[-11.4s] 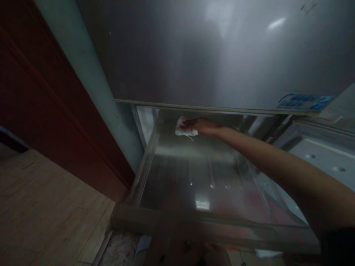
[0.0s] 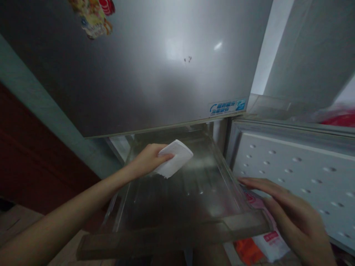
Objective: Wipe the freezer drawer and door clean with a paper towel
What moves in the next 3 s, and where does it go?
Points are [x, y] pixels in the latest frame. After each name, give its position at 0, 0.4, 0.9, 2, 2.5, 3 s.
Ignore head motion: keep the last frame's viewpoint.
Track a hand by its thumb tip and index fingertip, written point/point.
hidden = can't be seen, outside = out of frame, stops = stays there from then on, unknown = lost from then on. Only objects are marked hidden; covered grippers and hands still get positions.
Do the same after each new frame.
white paper towel: [174, 159] [209, 174] [216, 193] [199, 144] [218, 198] [198, 141]
left hand: [174, 154]/[174, 158] [206, 180]/[209, 179] [212, 198]/[225, 202] [198, 148]/[206, 148] [215, 209]/[230, 216] [195, 145]/[206, 148]
right hand: [259, 197]/[241, 185] [256, 228]/[249, 194] [254, 220]/[253, 194] [253, 227]/[256, 209] [253, 227]/[255, 215] [245, 233]/[254, 216]

